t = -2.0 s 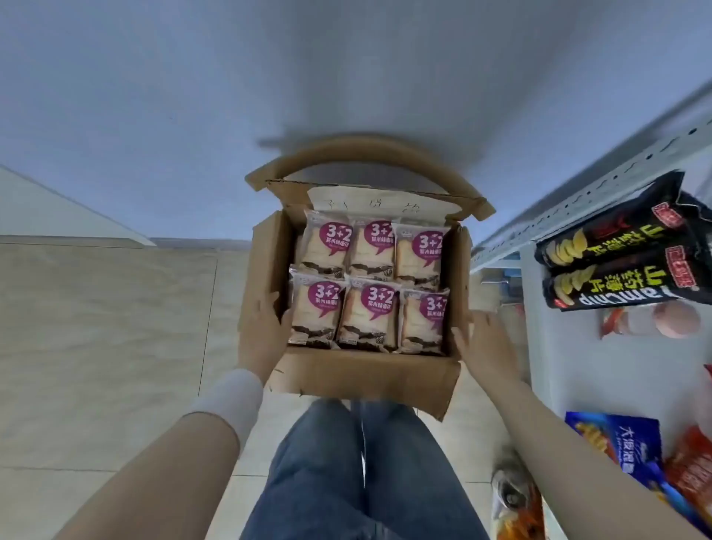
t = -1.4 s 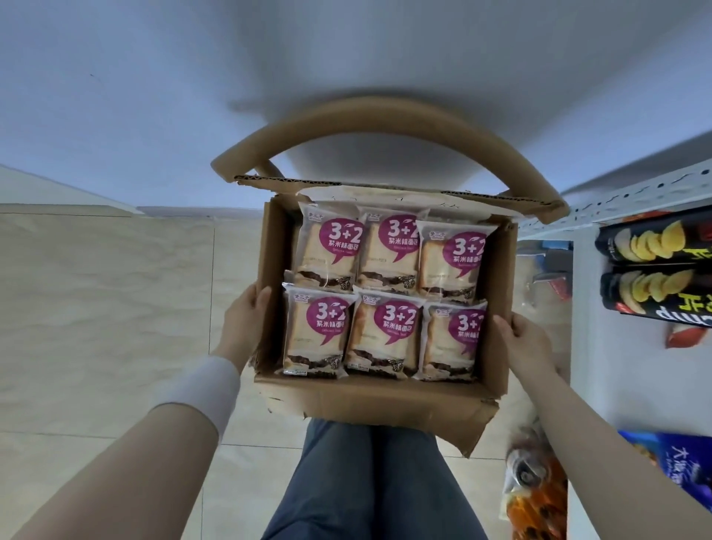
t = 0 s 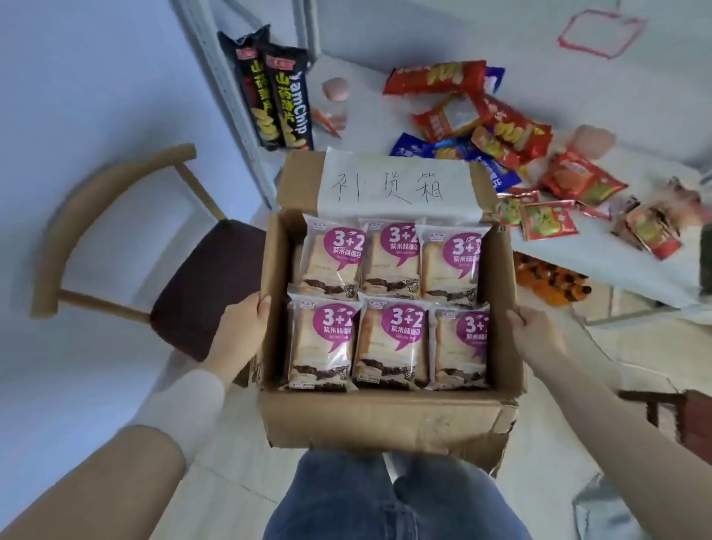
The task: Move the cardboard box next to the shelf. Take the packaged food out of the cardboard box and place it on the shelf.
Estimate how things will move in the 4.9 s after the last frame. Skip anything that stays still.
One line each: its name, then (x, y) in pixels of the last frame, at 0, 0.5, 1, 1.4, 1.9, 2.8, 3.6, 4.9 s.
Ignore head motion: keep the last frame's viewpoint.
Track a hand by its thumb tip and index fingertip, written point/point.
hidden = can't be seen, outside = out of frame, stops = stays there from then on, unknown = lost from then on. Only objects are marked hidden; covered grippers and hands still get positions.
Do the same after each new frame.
cardboard box with handwritten label: (389, 312) (681, 414) outside outside outside outside stops
purple 3+2 bread pack: (333, 258) (333, 258) (333, 258) (333, 258) (333, 258) outside outside outside
purple 3+2 bread pack: (392, 343) (392, 343) (392, 343) (392, 343) (392, 343) outside outside outside
left hand: (267, 293)/(269, 310) (586, 302)/(565, 316) outside outside outside outside outside outside
right hand: (511, 308)/(505, 324) outside outside outside outside outside outside outside

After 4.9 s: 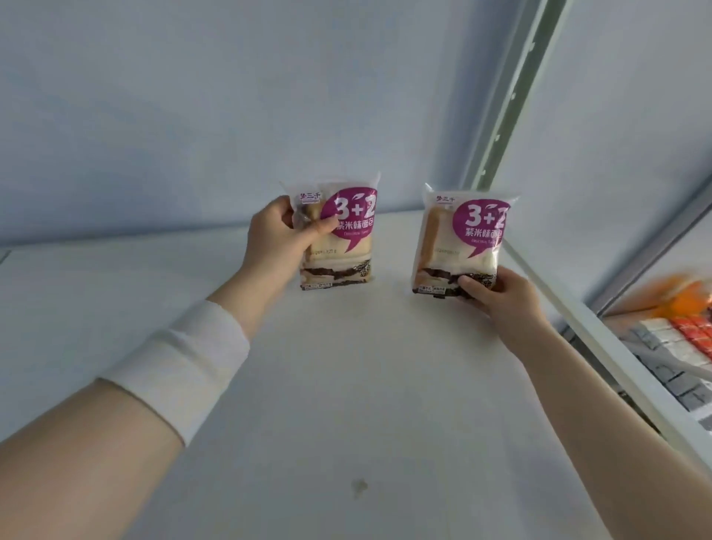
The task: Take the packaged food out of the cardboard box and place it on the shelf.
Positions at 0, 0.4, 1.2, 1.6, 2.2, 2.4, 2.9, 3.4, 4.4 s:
purple 3+2 bread pack: (337, 235) (354, 192) (358, 173) stops
purple 3+2 bread pack: (461, 244) (420, 185) (423, 172) stops
left hand: (337, 221)/(322, 212) (361, 177)/(347, 165) (377, 290)/(379, 244) outside outside outside outside outside outside
right hand: (456, 281)/(460, 273) (423, 207)/(426, 201) (485, 309)/(490, 268) outside unknown

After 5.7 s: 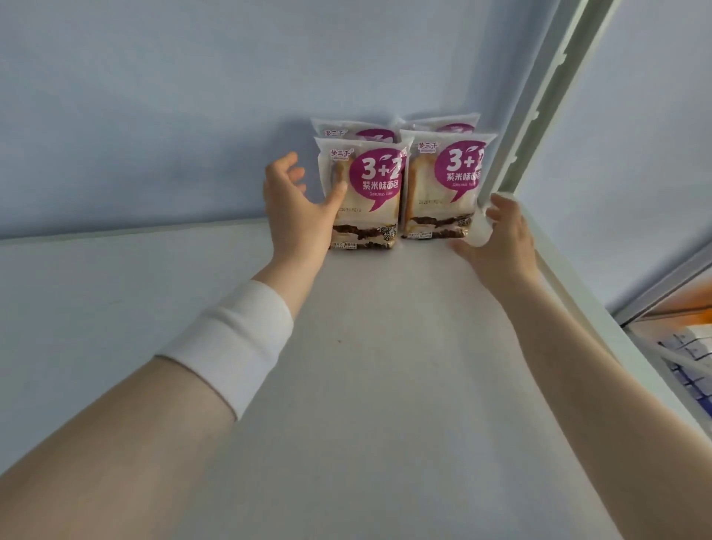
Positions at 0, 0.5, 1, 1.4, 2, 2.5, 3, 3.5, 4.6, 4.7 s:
purple 3+2 bread pack: outside outside outside outside outside outside outside outside (367, 217) (366, 220)
purple 3+2 bread pack: outside outside outside outside outside outside outside outside (459, 215) (459, 217)
left hand: (345, 180)/(296, 158) outside unknown
right hand: (444, 240)/(488, 197) outside unknown

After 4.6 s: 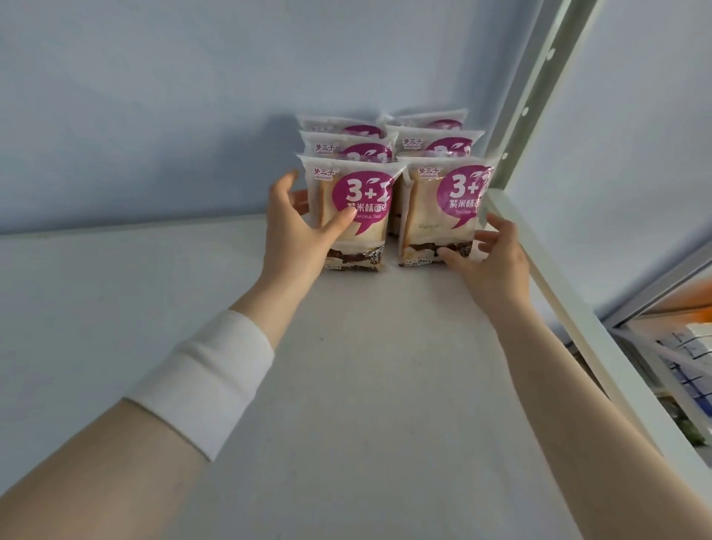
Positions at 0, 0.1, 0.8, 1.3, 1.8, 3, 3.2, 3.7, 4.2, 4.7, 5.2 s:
clear pack of white bread: outside outside outside outside outside outside outside hidden (9, 299) (133, 194) (67, 200)
clear pack of white bread: hidden hidden hidden outside outside outside outside hidden (196, 269) (248, 177) (175, 178)
left hand: (353, 209)/(297, 174) (343, 233)/(284, 182) outside outside outside outside outside unknown
right hand: (439, 248)/(485, 215) (445, 268)/(498, 223) unknown

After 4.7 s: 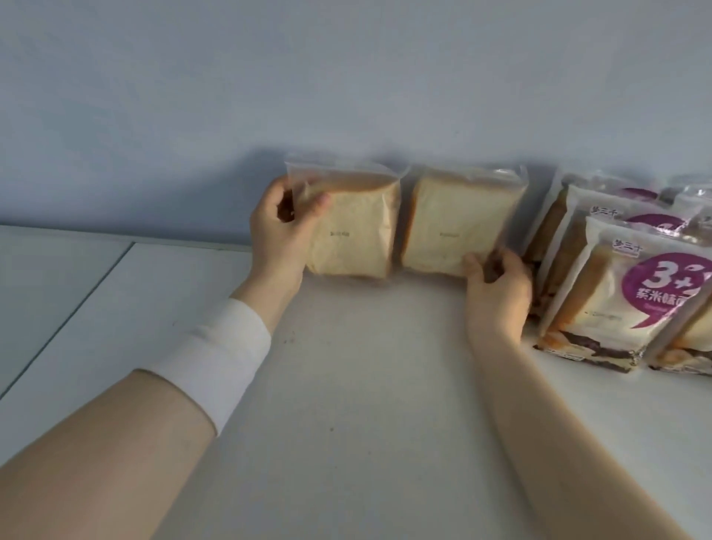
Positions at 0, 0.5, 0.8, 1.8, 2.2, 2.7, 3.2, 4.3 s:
clear pack of white bread: (458, 223) (471, 214) stops
clear pack of white bread: outside outside outside outside outside outside hidden (331, 311)
clear bread pack with green sticker: outside outside outside outside outside outside hidden (490, 323)
left hand: (325, 196)/(311, 183) (330, 265)/(300, 213) outside outside outside outside unknown
right hand: (471, 253)/(489, 244) (444, 342)/(495, 284) outside unknown

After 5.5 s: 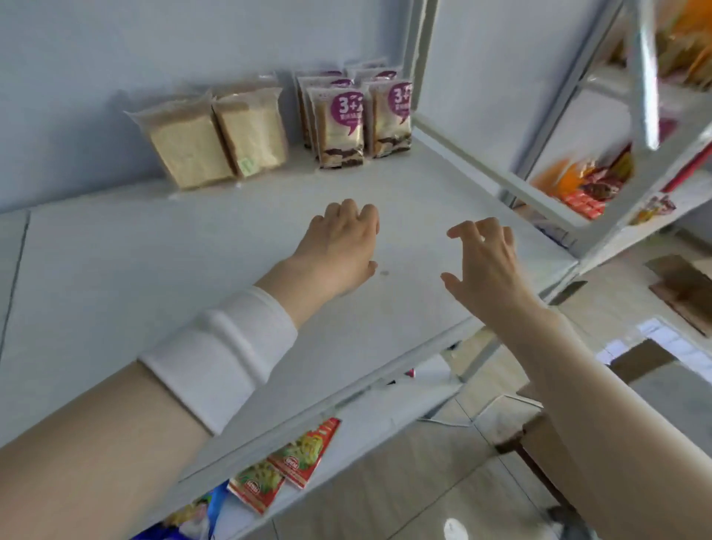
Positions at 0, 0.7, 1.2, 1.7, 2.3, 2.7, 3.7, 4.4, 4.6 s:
clear pack of white bread: (584, 428) (584, 428) (597, 436) (610, 429) outside (487, 260) (194, 152) (230, 165) hidden
clear pack of white bread: (609, 469) (609, 469) (609, 469) (638, 472) outside (604, 300) (259, 132) (294, 150) hidden
left hand: (375, 255)/(369, 222) (669, 459)/(666, 434) (605, 431)/(585, 402) (610, 420)/(600, 410) outside/(687, 339) (439, 233)/(420, 225) (172, 145)/(146, 143) (480, 281)/(502, 254) (650, 400)/(672, 369)
right hand: (443, 269)/(450, 226) outside (620, 478)/(631, 494) (635, 482)/(641, 496) outside (579, 327)/(580, 320) (275, 159)/(293, 146) (552, 323)/(574, 281) outside

